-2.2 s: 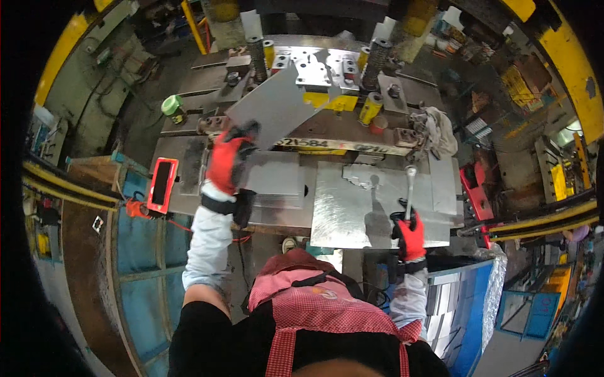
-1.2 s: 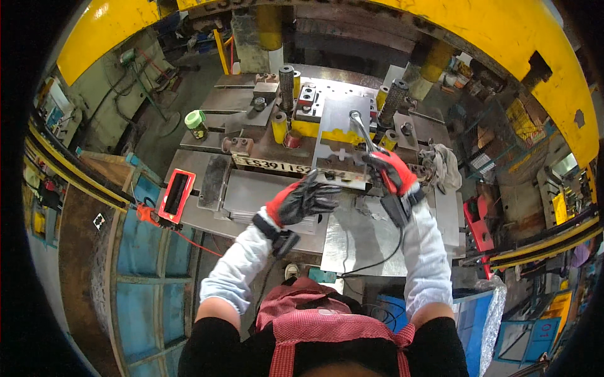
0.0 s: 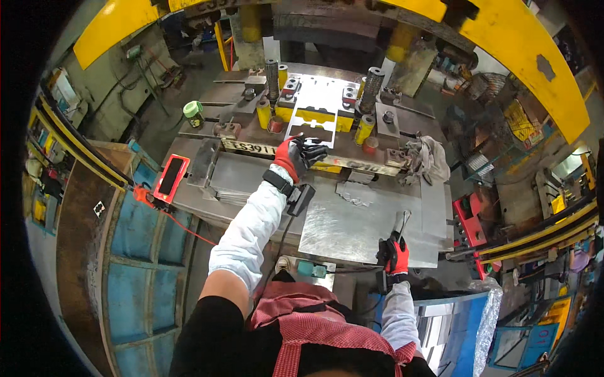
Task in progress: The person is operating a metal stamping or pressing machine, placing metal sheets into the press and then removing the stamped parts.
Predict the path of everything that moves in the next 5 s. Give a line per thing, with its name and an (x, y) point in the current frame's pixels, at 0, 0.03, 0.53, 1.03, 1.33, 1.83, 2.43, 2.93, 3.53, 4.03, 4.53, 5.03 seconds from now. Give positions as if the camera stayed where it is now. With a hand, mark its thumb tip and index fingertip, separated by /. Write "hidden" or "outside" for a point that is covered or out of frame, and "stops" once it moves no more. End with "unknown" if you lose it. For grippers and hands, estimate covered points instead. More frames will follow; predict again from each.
long-handled metal pickup tool: (402, 229) (402, 229) (403, 229) (405, 231) (403, 228) (402, 228) (404, 229) (394, 203) (349, 122) (334, 148) (322, 168) (312, 185)
rectangular metal sheet: (315, 111) (315, 111) (315, 111) (316, 111) (314, 111) (308, 120) (314, 111) (311, 112) (305, 139) (241, 207) (76, 250) hidden
small stamped metal part: hidden hidden hidden hidden hidden hidden hidden hidden (325, 100) (337, 137) (348, 169) (355, 195)
left hand: (300, 133)/(317, 139) (299, 133)/(316, 138) (300, 133)/(313, 137) (300, 133)/(313, 137) (297, 133)/(310, 137) (296, 133)/(310, 136) (296, 131)/(309, 134) (287, 133)/(303, 137) (274, 170)/(286, 168) (205, 252)/(205, 245) (91, 264)/(92, 255) (247, 234)/(256, 226)
right hand: (391, 241)/(393, 235) (391, 241)/(393, 235) (393, 239)/(393, 233) (395, 240)/(394, 235) (393, 240)/(394, 233) (392, 239)/(393, 232) (393, 240)/(392, 235) (385, 222)/(384, 213) (347, 150)/(344, 141) (378, 220)/(371, 217) (380, 222)/(380, 213) (315, 207)/(313, 200)

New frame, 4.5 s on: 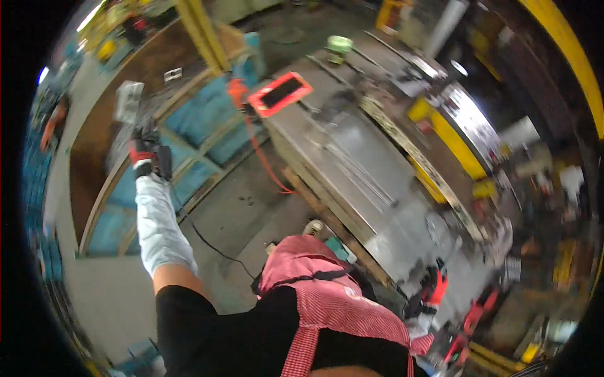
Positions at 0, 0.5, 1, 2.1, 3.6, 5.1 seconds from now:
long-handled metal pickup tool: (443, 200) (419, 203) (430, 191) (454, 217) (424, 308) (446, 288)
rectangular metal sheet: (368, 156) (368, 156) (386, 154) (462, 152) (473, 151) (469, 149)
small stamped metal part: (456, 213) (441, 235) stops
left hand: (138, 125)/(145, 115) (341, 207)/(351, 203) (368, 163)/(378, 162) (444, 138)/(449, 142) (444, 154)/(450, 159) (442, 147)/(448, 151)
right hand: (437, 270)/(441, 262) (410, 224)/(410, 215) (416, 216)/(417, 208) (438, 235)/(441, 222) (428, 310)/(429, 294) (427, 290)/(435, 281)

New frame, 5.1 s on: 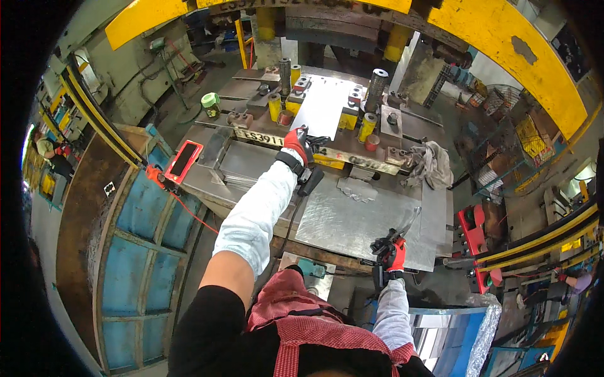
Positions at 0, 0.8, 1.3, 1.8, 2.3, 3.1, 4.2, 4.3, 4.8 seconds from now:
long-handled metal pickup tool: (406, 229) (404, 228) (405, 228) (405, 227) (393, 192) (387, 190) (406, 240) stops
small stamped metal part: hidden hidden hidden hidden hidden (374, 155) (356, 189) stops
left hand: (303, 125)/(312, 125) (302, 125)/(312, 124) (315, 132)/(315, 136) (300, 122)/(309, 122) (307, 126)/(319, 128) (307, 137)/(319, 142) (267, 194)/(272, 187) (264, 217)/(259, 204) (256, 218)/(255, 205)
right hand: (388, 242)/(392, 231) (387, 241)/(391, 230) (387, 239)/(393, 231) (389, 238)/(390, 229) (379, 225)/(390, 204) (379, 219)/(381, 206) (397, 248)/(395, 244) (402, 247)/(396, 245) (399, 247)/(398, 240)

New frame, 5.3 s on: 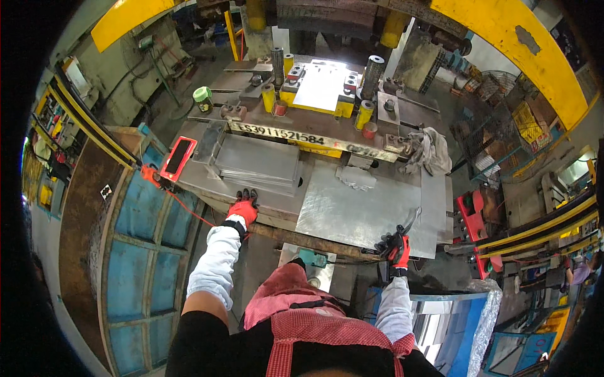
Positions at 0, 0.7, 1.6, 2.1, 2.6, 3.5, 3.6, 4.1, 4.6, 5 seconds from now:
long-handled metal pickup tool: (409, 226) (410, 227) (409, 226) (357, 119) (360, 100) (378, 175) (332, 175) (337, 153) (336, 100) (368, 134)
rectangular metal sheet: (320, 86) (320, 86) (320, 86) (320, 86) (320, 86) (271, 140) (277, 161) (314, 147) (313, 98) (313, 98)
small stamped metal part: hidden hidden hidden hidden (338, 74) (356, 178) stops
left hand: (257, 209)/(254, 193) (257, 209)/(255, 194) (255, 208)/(253, 192) (258, 211)/(253, 202) (302, 116)/(313, 118) (250, 121)/(258, 117) (255, 133)/(261, 130) (252, 114)/(273, 120) (302, 121)/(320, 125) (305, 123)/(321, 127)
right hand: (401, 235)/(398, 228) (400, 234)/(398, 229) (400, 234)/(398, 230) (358, 156)/(363, 137) (355, 138)/(358, 125) (375, 217)/(383, 187) (350, 210)/(356, 176) (348, 192)/(347, 173) (342, 113)/(338, 113) (366, 158)/(369, 148)

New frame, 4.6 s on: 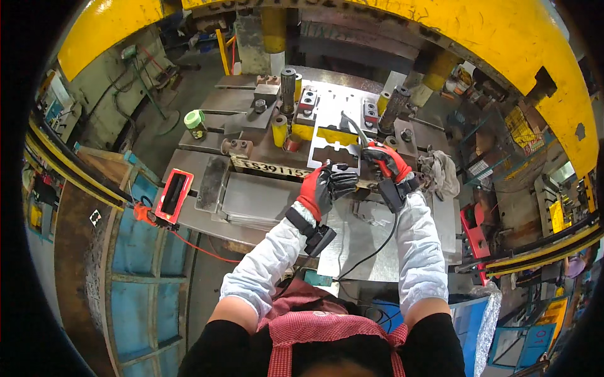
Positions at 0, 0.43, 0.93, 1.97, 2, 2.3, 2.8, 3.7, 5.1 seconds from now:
long-handled metal pickup tool: (361, 136) (396, 174) (419, 248) (420, 246) (420, 246) (418, 246) (418, 245) (413, 218) (403, 232)
rectangular metal sheet: (336, 134) (336, 134) (343, 132) (340, 132) (340, 132) (338, 132) (339, 129) (341, 132) (126, 258)
left hand: (326, 162)/(345, 166) (327, 162)/(345, 166) (326, 158)/(344, 163) (325, 156)/(343, 161) (325, 156)/(343, 161) (323, 156)/(341, 160) (320, 154)/(337, 156) (324, 154)/(340, 165) (138, 315)/(140, 302)
right hand: (368, 152)/(362, 150) (394, 202)/(395, 188) (409, 258)/(407, 259) (407, 259)/(409, 259) (407, 259)/(409, 259) (406, 258)/(408, 259) (406, 258)/(407, 258) (404, 242)/(404, 230) (398, 247)/(392, 242)

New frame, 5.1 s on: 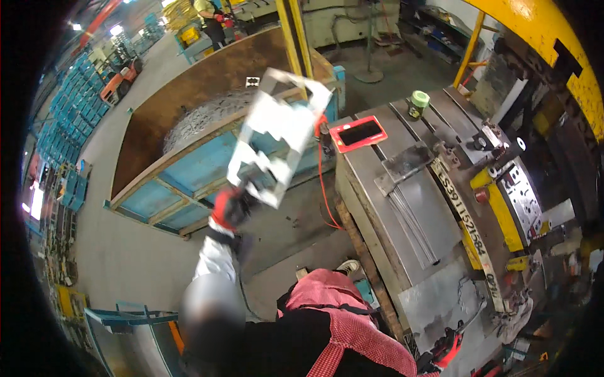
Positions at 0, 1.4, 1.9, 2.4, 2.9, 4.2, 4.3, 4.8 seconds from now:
long-handled metal pickup tool: (469, 321) (449, 305) (492, 280) (492, 271) (470, 331) (462, 334) stops
rectangular metal sheet: (429, 215) (437, 246) (513, 218) (513, 210) (513, 213) (509, 209) (510, 209) hidden
left hand: (234, 179)/(246, 173) (404, 264)/(413, 261) (500, 207)/(500, 211) (482, 223)/(487, 233) (489, 217)/(491, 229) (487, 209)/(490, 217) stops
right hand: (455, 329)/(454, 322) (441, 335)/(447, 319) (472, 304)/(472, 294) (475, 295)/(473, 290) (452, 336)/(461, 331) (446, 338)/(447, 338) stops

